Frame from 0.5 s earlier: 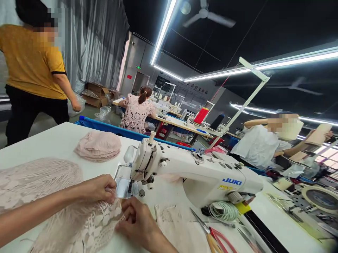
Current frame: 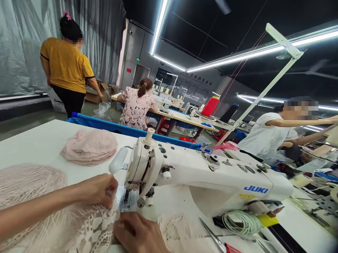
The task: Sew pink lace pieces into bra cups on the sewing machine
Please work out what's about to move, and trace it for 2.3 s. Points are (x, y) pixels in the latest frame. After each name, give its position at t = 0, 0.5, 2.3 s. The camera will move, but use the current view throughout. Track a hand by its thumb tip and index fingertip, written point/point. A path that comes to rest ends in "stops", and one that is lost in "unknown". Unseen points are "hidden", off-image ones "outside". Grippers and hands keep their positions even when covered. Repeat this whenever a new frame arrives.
pink lace cup piece: (84, 226) (87, 209) (107, 220)
left hand: (106, 201)/(110, 195) (109, 218)/(117, 224) (111, 203)/(122, 199)
right hand: (121, 228)/(117, 227) (123, 230)/(122, 228) (126, 225)/(122, 233)

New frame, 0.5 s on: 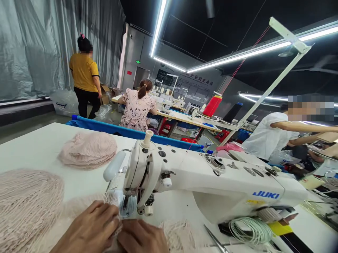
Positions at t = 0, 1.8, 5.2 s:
pink lace cup piece: (82, 218) (103, 230) (91, 210)
left hand: (106, 227)/(115, 233) (108, 211)/(120, 205) (114, 217)/(122, 211)
right hand: (120, 242)/(120, 238) (124, 235)/(119, 244) unknown

